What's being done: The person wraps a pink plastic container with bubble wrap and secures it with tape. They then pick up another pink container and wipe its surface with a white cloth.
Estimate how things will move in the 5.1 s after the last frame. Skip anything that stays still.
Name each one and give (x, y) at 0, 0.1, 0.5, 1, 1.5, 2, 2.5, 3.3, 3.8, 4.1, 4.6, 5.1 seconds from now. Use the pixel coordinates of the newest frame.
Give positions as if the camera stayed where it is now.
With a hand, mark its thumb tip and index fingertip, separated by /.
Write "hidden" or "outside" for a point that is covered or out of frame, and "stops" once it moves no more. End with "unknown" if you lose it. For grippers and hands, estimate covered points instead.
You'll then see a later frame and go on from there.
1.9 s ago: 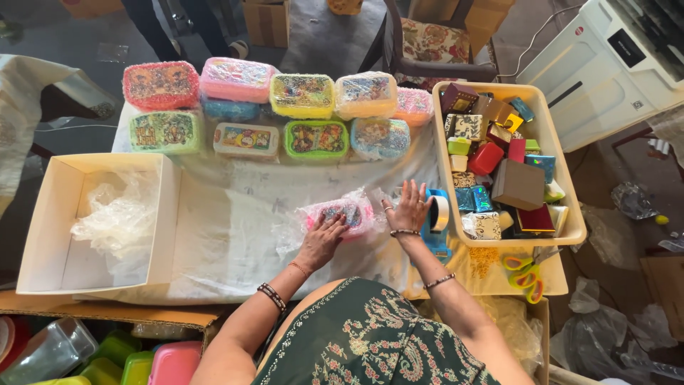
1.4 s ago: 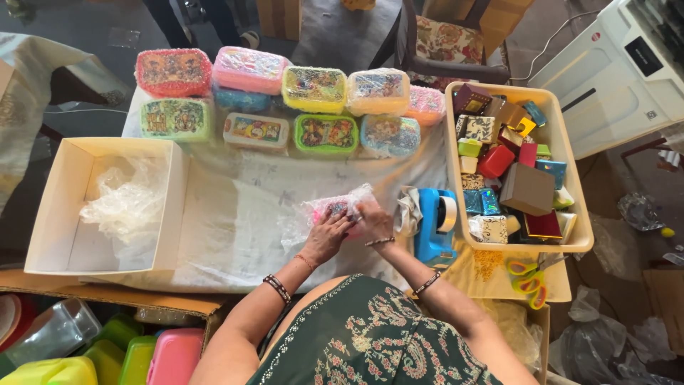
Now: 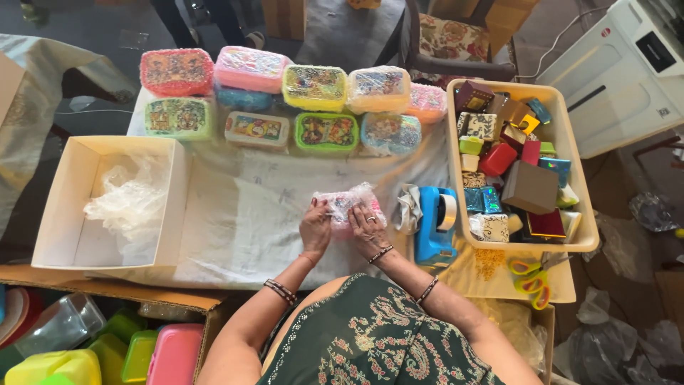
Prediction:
pink lunch box with cartoon lid: (345, 213) (347, 211) (346, 210) (346, 208) (349, 204) (352, 204) (361, 203) (362, 203) (355, 205) (354, 207) (352, 207) (358, 213)
clear bubble wrap sheet: (347, 207) (348, 207) (347, 206) (347, 204) (349, 201) (353, 202) (362, 199) (363, 201) (348, 202) (346, 199) (349, 199) (354, 208)
left hand: (327, 212)/(329, 208) (332, 216)/(336, 210) (350, 230)/(342, 202) (347, 227)/(345, 201) (350, 224)/(349, 199) (348, 209)/(339, 172) (351, 209)/(358, 203) (354, 224)/(358, 200) (290, 192)/(285, 184) (354, 232)/(358, 213) (354, 219)/(347, 188) (356, 221)/(349, 201)
right hand: (358, 227)/(351, 208) (357, 228)/(351, 207) (357, 232)/(350, 209) (363, 213)/(370, 186) (366, 217)/(367, 194) (366, 217)/(367, 195) (371, 220)/(367, 196) (375, 217)/(372, 212) (408, 203)/(423, 191) (369, 219)/(365, 204) (382, 207)/(386, 199) (380, 205)/(386, 212)

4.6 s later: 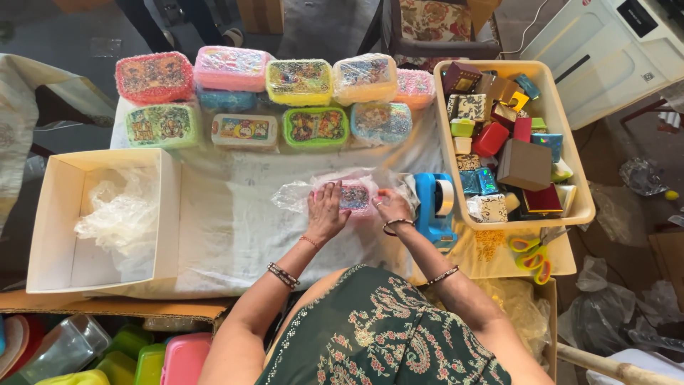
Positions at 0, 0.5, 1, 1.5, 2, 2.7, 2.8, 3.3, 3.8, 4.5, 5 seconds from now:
clear bubble wrap sheet: (342, 192) (348, 201) (349, 204) (343, 215) (337, 214) (345, 215) (345, 214) (343, 206) (341, 209) (348, 196) (346, 193)
left hand: (349, 212)/(339, 181) (351, 214)/(342, 194) (352, 215)/(348, 200) (327, 256)/(329, 245) (330, 248)/(329, 233) (338, 188)/(340, 175) (342, 191)/(342, 187) (338, 210)/(336, 207) (351, 245)/(361, 237) (354, 192)/(358, 185) (350, 223)/(362, 204)
right hand: (376, 197)/(379, 189) (374, 196)/(380, 202) (353, 227)/(351, 224) (356, 237)/(366, 191) (376, 195)/(372, 220) (370, 216)/(383, 197) (370, 215)/(383, 197) (372, 209)/(382, 194) (365, 207)/(378, 189) (359, 235)/(361, 196) (374, 197)/(378, 193)

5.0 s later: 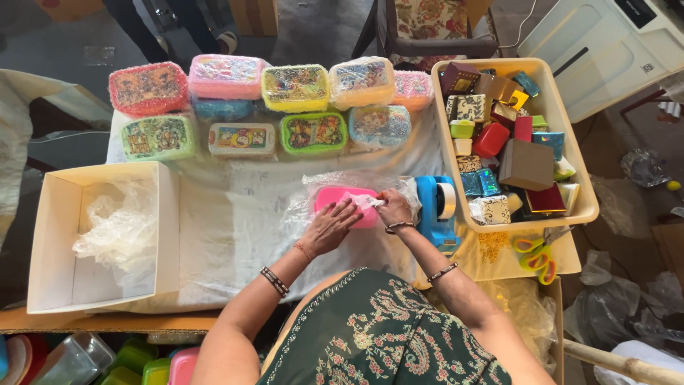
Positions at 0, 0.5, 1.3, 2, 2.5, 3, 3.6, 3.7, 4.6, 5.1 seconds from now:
left hand: (349, 231)/(361, 212) (348, 228)/(341, 191) (345, 208)/(343, 197) (347, 207)/(352, 199) (348, 208)/(358, 193) (349, 185)/(334, 186) (357, 195)/(352, 193) (355, 204)/(352, 202) (352, 228)/(354, 217) (351, 229)/(353, 225)
right hand: (372, 203)/(376, 199) (371, 196)/(376, 192) (361, 211)/(363, 206) (387, 197)/(388, 190) (355, 225)/(363, 193) (355, 231)/(357, 196) (356, 230)/(356, 196) (356, 229)/(359, 199) (393, 191)/(394, 188) (358, 223)/(349, 205)

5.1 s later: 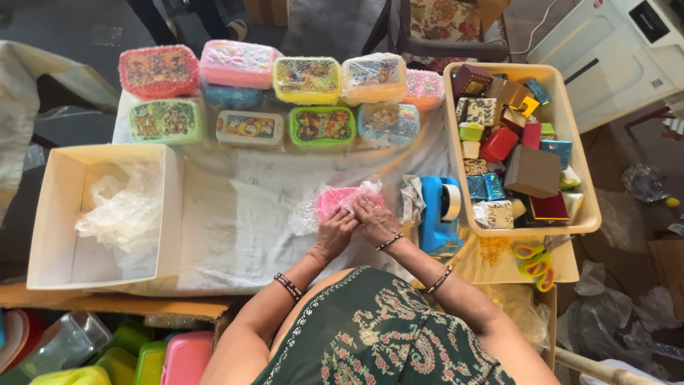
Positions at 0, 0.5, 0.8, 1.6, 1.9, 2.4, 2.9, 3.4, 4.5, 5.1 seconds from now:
clear bubble wrap sheet: (340, 205) (337, 203) (339, 201) (348, 200) (353, 202) (348, 202) (353, 203) (348, 201) (353, 196) (347, 199)
left hand: (355, 225)/(357, 221) (321, 211)/(321, 218) (302, 187)/(310, 187) (359, 221)/(352, 193) (359, 222)/(356, 197) (360, 223)/(357, 194) (360, 222)/(359, 195) (360, 222)/(359, 195) (345, 190)/(329, 166) (360, 224)/(351, 197)
right hand: (362, 219)/(354, 201) (367, 225)/(353, 201) (368, 226)/(352, 201) (366, 218)/(357, 204) (382, 190)/(390, 176) (370, 221)/(361, 200) (392, 214)/(396, 201) (370, 205)/(374, 201) (367, 214)/(374, 195) (364, 216)/(378, 204)

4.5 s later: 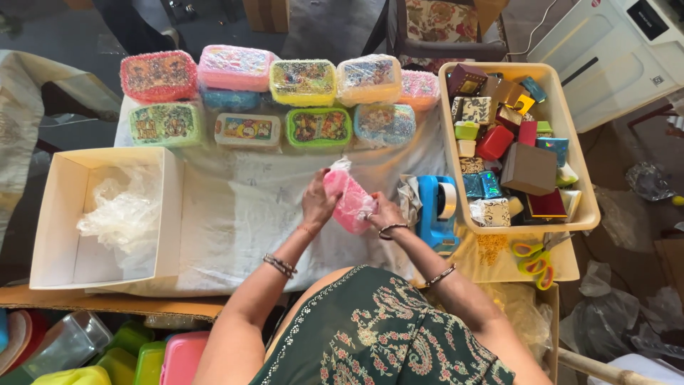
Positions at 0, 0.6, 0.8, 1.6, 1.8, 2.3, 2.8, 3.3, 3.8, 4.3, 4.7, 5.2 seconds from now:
clear bubble wrap sheet: (349, 198) (343, 199) (344, 198) (356, 197) (357, 198) (358, 197) (355, 200) (340, 201) (336, 203) (339, 204) (344, 205) (348, 206)
left hand: (341, 191)/(325, 168) (356, 225)/(346, 198) (351, 221)/(349, 202) (350, 218)/(347, 201) (351, 218)/(347, 201) (351, 218)/(347, 201) (353, 217)/(348, 200) (354, 219)/(349, 203) (350, 218)/(341, 197) (352, 222)/(342, 200) (350, 224)/(341, 199) (349, 246)/(348, 199)
right hand: (364, 215)/(371, 196) (361, 217)/(374, 205) (361, 216)/(374, 206) (440, 228)/(447, 233) (450, 224)/(447, 231) (455, 257)/(451, 266) (462, 269)/(463, 275) (355, 204)/(356, 213) (349, 203)/(358, 211) (353, 214)/(364, 207) (362, 223)/(374, 218) (386, 234)/(396, 214)

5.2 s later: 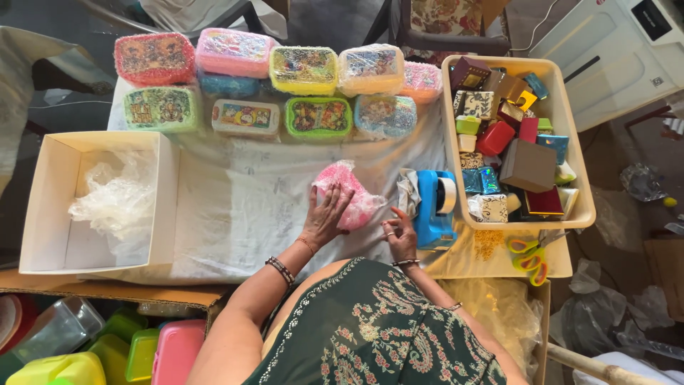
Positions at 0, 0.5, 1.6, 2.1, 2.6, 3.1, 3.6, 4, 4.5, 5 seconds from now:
pink lunch box with cartoon lid: (345, 197) (299, 159) (221, 107) (230, 110) stops
clear bubble wrap sheet: (348, 196) (299, 155) (220, 103) (229, 107) stops
plain pink plastic container: (177, 354) (177, 354) (177, 354) (177, 354) (177, 354) (177, 354) (177, 354) (177, 354) (193, 354) (186, 302)
left hand: (347, 236)/(347, 189) (312, 169)/(292, 157) (217, 109)/(216, 114) (260, 141)/(224, 139) (297, 204)/(286, 181) (317, 238)/(303, 217) (320, 241)/(305, 223) (206, 279)/(176, 280) (193, 344)/(148, 363) (185, 294)/(163, 294)
right hand: (385, 225)/(395, 206) (384, 236)/(382, 236) (388, 232)/(386, 232) (385, 232)/(384, 233) (386, 231)/(386, 231) (385, 236)/(385, 236) (407, 249)/(406, 253) (410, 252)/(408, 255) (411, 247)/(409, 248) (407, 249)/(406, 253)

